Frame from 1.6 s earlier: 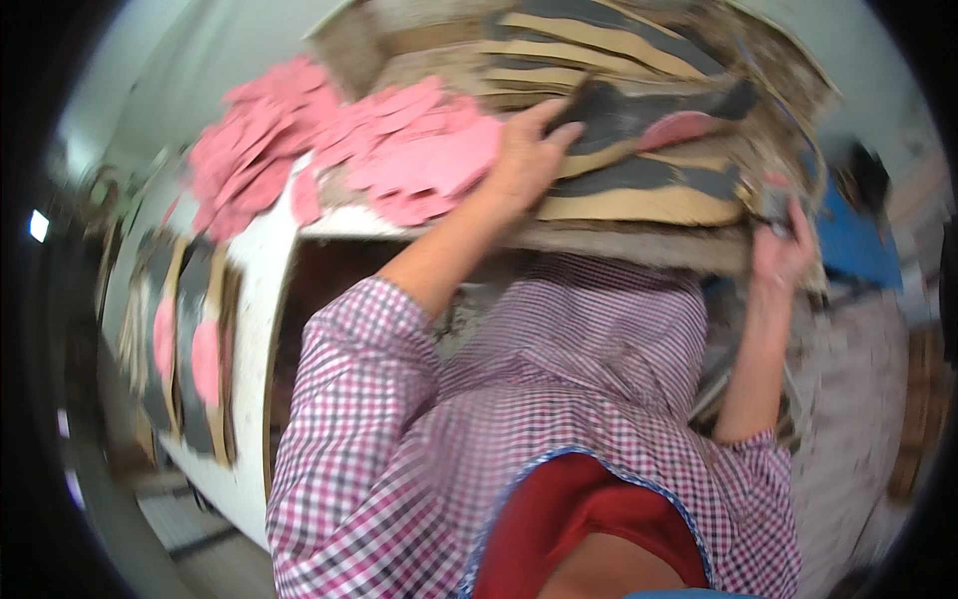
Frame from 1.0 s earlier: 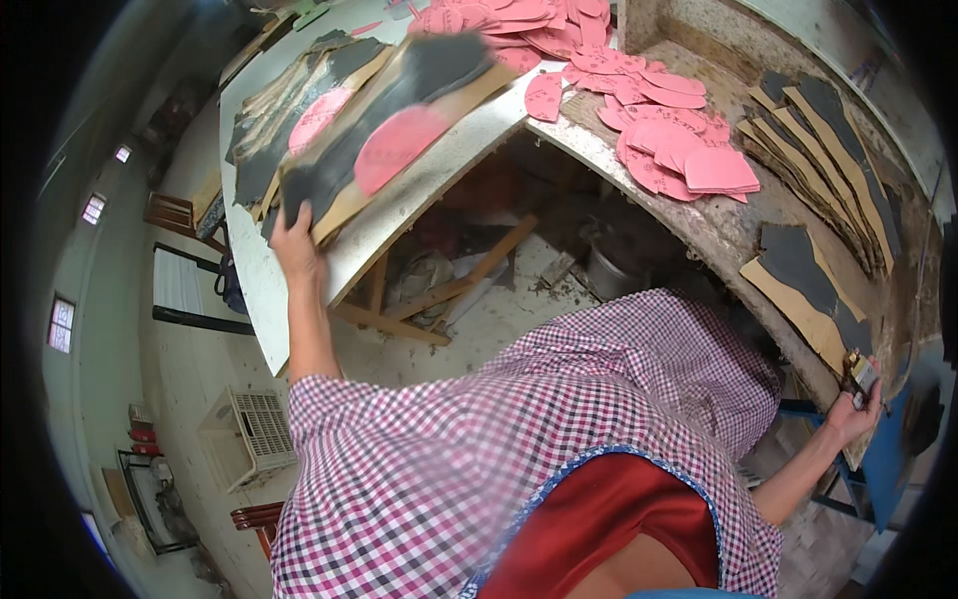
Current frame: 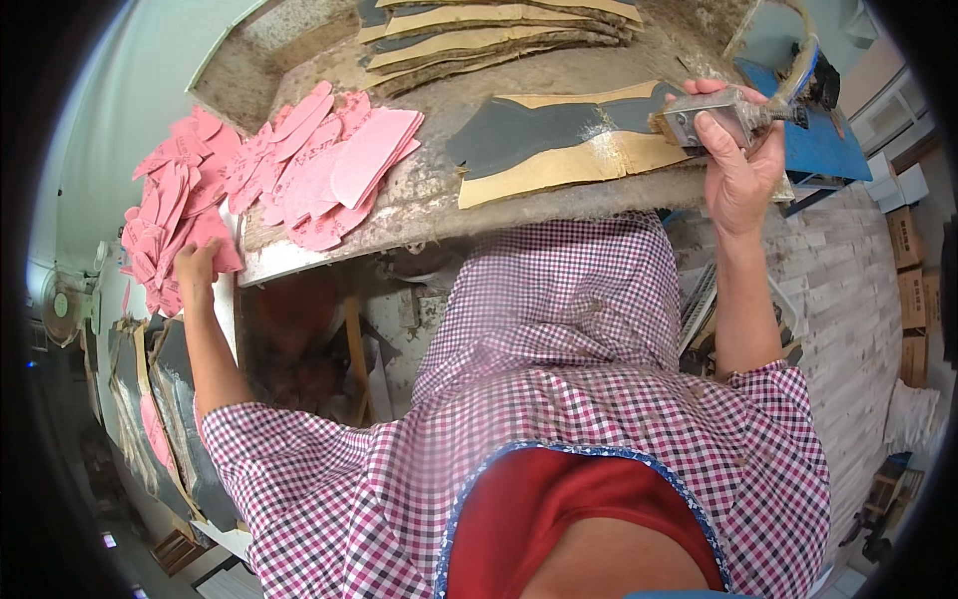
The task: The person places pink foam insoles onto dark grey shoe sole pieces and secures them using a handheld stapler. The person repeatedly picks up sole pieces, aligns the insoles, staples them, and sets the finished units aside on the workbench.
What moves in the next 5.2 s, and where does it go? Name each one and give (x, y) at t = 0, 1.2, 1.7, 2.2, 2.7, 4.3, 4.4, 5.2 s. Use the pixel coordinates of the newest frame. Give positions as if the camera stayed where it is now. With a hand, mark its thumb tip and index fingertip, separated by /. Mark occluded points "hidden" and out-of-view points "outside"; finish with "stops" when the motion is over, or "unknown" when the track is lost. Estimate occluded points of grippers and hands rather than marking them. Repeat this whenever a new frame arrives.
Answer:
metal glue spray gun: (711, 120) (717, 131) (741, 126) (637, 121) (737, 110) (697, 99) (706, 104) (697, 132)
grey and tan shoe piece: (566, 141) (566, 141) (566, 141) (563, 138) (581, 131) (564, 134) (567, 133) (608, 127)
pink half-round insert: (216, 243) (611, 143) (617, 143) (588, 159) (617, 145) (617, 144) (618, 144) hidden
left hand: (215, 236)/(213, 243) (598, 130)/(588, 121) (582, 118)/(546, 64) (487, 129)/(461, 120) (489, 140)/(481, 111) (491, 142)/(484, 110) (490, 140)/(484, 108) (508, 168)/(540, 155)
right hand: (708, 119)/(737, 94) (739, 120)/(724, 108) (731, 118)/(752, 105) (618, 119)/(646, 88) (730, 97)/(750, 81) (669, 93)/(700, 73) (687, 95)/(717, 76) (700, 130)/(721, 99)

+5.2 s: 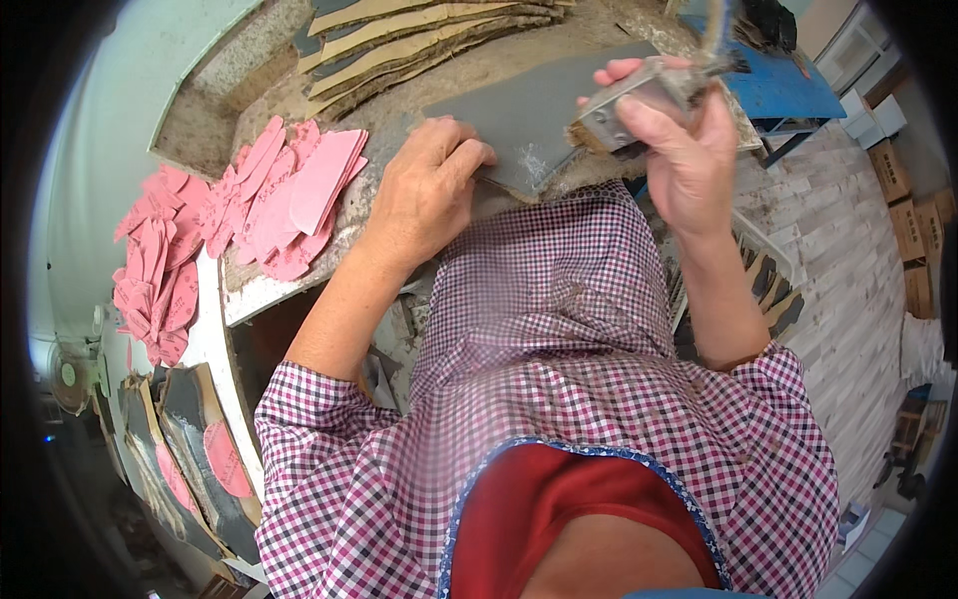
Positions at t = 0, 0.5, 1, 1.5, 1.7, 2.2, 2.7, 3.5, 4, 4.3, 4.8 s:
metal glue spray gun: (641, 105) (733, 86) (677, 33) (733, 99) (720, 116) (722, 115) (739, 119) (725, 108) (701, 99) stops
grey and tan shoe piece: (539, 120) (555, 119) (550, 121) (323, 160) (174, 297) (213, 404) (212, 396) (178, 423) (180, 450) stops
pink half-round insert: hidden hidden hidden (363, 151) (189, 298) (228, 404) (224, 398) (183, 423) (186, 445) stops
stack of grey and tan shoe pieces: (419, 42) (419, 42) (419, 42) (419, 42) (419, 42) (419, 42) (419, 42) (419, 42) outside (459, 2) outside
stack of shoe pieces with pink inserts: (199, 458) (199, 458) (199, 458) (199, 458) (199, 458) (202, 400) (200, 393) (173, 428) (176, 454) stops
left hand: (452, 178)/(481, 160) (460, 181)/(478, 168) (459, 181)/(478, 166) (250, 190)/(233, 163) (171, 390)/(158, 375) (227, 473)/(235, 500) (228, 452)/(214, 486) (179, 456)/(169, 481) outside outside outside
right hand: (642, 103)/(663, 63) (708, 70)/(735, 59) (643, 28)/(670, 10) (753, 91)/(732, 69) (736, 100)/(716, 85) (744, 106)/(725, 92) (755, 107)/(739, 95) (745, 95)/(728, 82) (719, 84)/(703, 73) (716, 88)/(699, 75) (711, 88)/(699, 74)

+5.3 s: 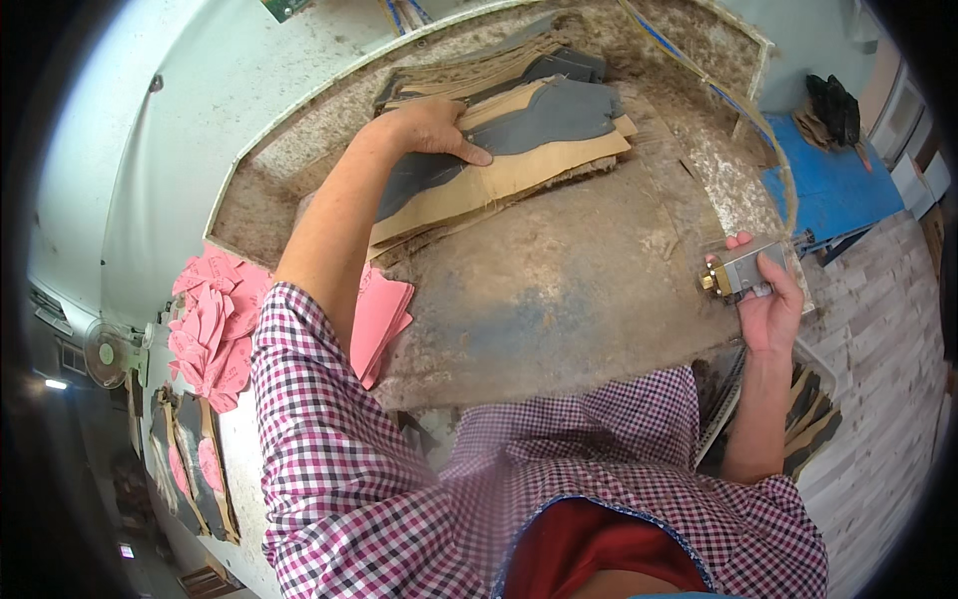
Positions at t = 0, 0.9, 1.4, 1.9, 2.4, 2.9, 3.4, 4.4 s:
metal glue spray gun: (744, 271) (743, 267) (740, 254) (739, 259) (739, 260) (776, 271) (815, 308) (652, 238)
stack of grey and tan shoe pieces: (494, 165) (508, 224) (521, 219) (525, 227) (514, 188) (596, 187) (564, 266) (522, 308)
left hand: (485, 168)/(461, 121) (487, 248)/(510, 179) (492, 224)/(496, 136) (498, 245)/(482, 204) (484, 194)/(474, 153) (557, 159)/(526, 108) (542, 234)/(505, 179) (357, 328)/(330, 289)
right hand: (763, 258)/(756, 238) (761, 251)/(756, 233) (753, 243)/(753, 219) (752, 244)/(753, 220) (755, 245)/(753, 225) (796, 266)/(785, 234) (844, 317)/(830, 270) (630, 242)/(660, 193)

